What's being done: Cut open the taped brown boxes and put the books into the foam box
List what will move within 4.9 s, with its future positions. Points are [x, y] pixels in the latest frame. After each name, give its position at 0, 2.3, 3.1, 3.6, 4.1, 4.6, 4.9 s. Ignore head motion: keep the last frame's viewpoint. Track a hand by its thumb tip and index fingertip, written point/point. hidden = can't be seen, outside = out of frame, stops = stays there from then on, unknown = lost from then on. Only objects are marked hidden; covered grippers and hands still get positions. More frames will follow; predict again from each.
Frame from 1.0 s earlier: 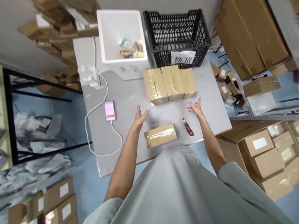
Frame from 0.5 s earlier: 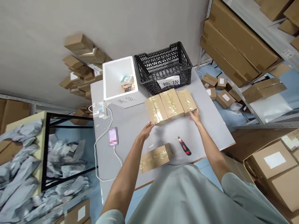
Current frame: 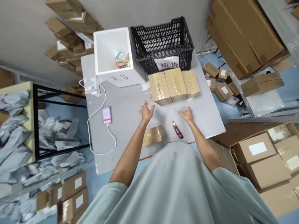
red and black utility knife: [178, 130] [158, 134] [169, 133] [153, 132] [154, 136] [139, 146] [138, 145]
left hand: [154, 104]/[146, 100] [140, 146]/[138, 132] [142, 145]/[135, 133] [140, 147]/[136, 133] [135, 137]/[138, 133] stops
right hand: [179, 111]/[187, 106] [154, 135]/[161, 136] [167, 133]/[169, 134] [146, 135]/[152, 130] [150, 138]/[155, 130] [137, 150]/[140, 141] [136, 150]/[141, 140]

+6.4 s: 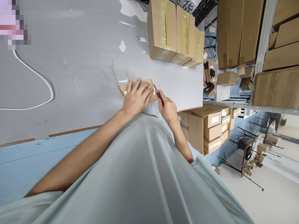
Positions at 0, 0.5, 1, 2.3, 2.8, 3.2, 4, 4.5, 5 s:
small taped brown cardboard box: [139, 91] [139, 90] [141, 93] [142, 93] [134, 97] [119, 98] [125, 98] stops
red and black utility knife: [159, 96] [156, 92] [160, 102] [160, 98] [170, 97] [152, 97] [121, 102] [118, 100] [132, 96]
left hand: [152, 94]/[155, 91] [151, 94]/[154, 91] [152, 96]/[155, 94] [152, 96]/[155, 95] [142, 99]/[144, 95] [123, 110]/[112, 95] [111, 108]/[106, 94] [111, 109]/[106, 92] [112, 106]/[105, 93]
right hand: [158, 100]/[159, 89] [159, 101]/[157, 89] [162, 107]/[162, 99] [162, 109]/[162, 99] [167, 101]/[167, 99] [147, 95]/[149, 98] [121, 105]/[123, 102] [117, 103]/[124, 99] [134, 102]/[135, 98]

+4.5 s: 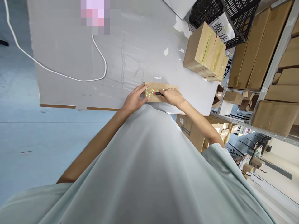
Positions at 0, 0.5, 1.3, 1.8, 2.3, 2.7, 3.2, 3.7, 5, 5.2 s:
small taped brown cardboard box: [161, 93] [160, 92] [152, 91] [173, 93] [173, 93] [173, 93] [174, 93] [175, 96] [175, 91] [176, 91]
red and black utility knife: [158, 93] [168, 93] [178, 96] [187, 95] [183, 97] [169, 98] [168, 98] [167, 101] [188, 99] [187, 100]
left hand: [149, 98]/[149, 85] [151, 97]/[147, 85] [134, 94]/[128, 83] [160, 85]/[159, 80] [166, 86]/[167, 85] [166, 86]/[168, 85] [166, 87]/[169, 87] [166, 87]/[169, 88] [183, 97]/[183, 96] [184, 97]/[183, 97]
right hand: [158, 96]/[161, 94] [168, 98]/[168, 95] [171, 94]/[173, 98] [184, 98]/[183, 99] [180, 100]/[181, 92] [170, 102]/[171, 95] [169, 106]/[171, 97] [171, 109]/[170, 101] [188, 104]/[189, 94] [188, 105]/[188, 97]

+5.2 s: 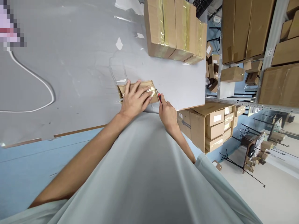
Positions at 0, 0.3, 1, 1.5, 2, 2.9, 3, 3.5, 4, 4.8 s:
small taped brown cardboard box: [138, 92] [137, 93] [141, 97] [141, 96] [122, 99] [125, 96] stops
red and black utility knife: [160, 98] [158, 95] [160, 101] [167, 106] [169, 95] [169, 99] stops
left hand: [152, 97]/[153, 95] [152, 97]/[154, 95] [153, 99]/[158, 98] [151, 100]/[154, 96] [110, 109]/[108, 101] [100, 104]/[106, 103] [109, 107]/[111, 107] [115, 112]/[120, 104] [115, 112]/[112, 102] [128, 104]/[126, 94]
right hand: [161, 104]/[160, 93] [159, 105]/[159, 92] [162, 110]/[164, 98] [166, 112]/[170, 102] [167, 100]/[170, 93] [147, 94]/[144, 102] [144, 97]/[141, 102] [141, 90]/[131, 78] [143, 89]/[135, 79] [140, 98]/[140, 100]

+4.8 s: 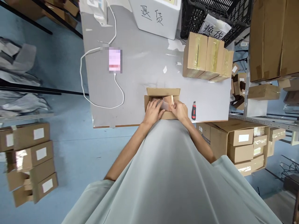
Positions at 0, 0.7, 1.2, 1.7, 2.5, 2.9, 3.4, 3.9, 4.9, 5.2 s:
small peach-pink book: [169, 103] [167, 92] [163, 92] [162, 96] [139, 99] [138, 108] [137, 105] [159, 100] [180, 103] [182, 100]
left hand: [163, 110]/[163, 102] [156, 95]/[155, 95] [163, 104]/[158, 105] [150, 102]/[150, 101] [132, 117]/[136, 117] [121, 115]/[131, 112] [120, 114]/[127, 114] [152, 120]/[157, 114] [178, 112]/[174, 108] [183, 120]/[182, 113]
right hand: [173, 105]/[172, 107] [169, 109]/[173, 110] [162, 113]/[164, 107] [166, 107]/[169, 107] [129, 116]/[139, 104] [137, 115]/[145, 109] [142, 113]/[150, 102] [151, 113]/[154, 108] [190, 113]/[188, 104] [184, 112]/[180, 107]

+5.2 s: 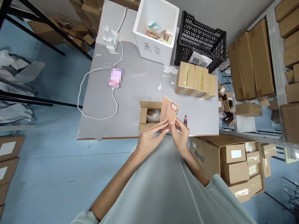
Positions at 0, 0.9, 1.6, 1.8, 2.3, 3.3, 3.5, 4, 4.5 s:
small taped brown cardboard box: [153, 116] [153, 116] [153, 116] [153, 116] [153, 116] [153, 116] [153, 116] [138, 126] [41, 204]
small peach-pink book: [169, 111] [163, 110] [167, 114] [161, 118] [160, 115] hidden hidden hidden hidden
left hand: [168, 129]/[169, 123] [155, 124]/[158, 122] [149, 116]/[151, 115] [146, 117]/[149, 121] [145, 117]/[149, 112] [120, 93]/[118, 91] [135, 120]/[132, 119] [131, 138]/[128, 135] [59, 215]/[63, 204]
right hand: [169, 121]/[167, 117] [157, 120]/[159, 116] [166, 117]/[165, 114] [164, 119]/[163, 118] [171, 112]/[163, 117] [167, 94]/[172, 93] [168, 117]/[171, 118] [156, 130]/[157, 123] unknown

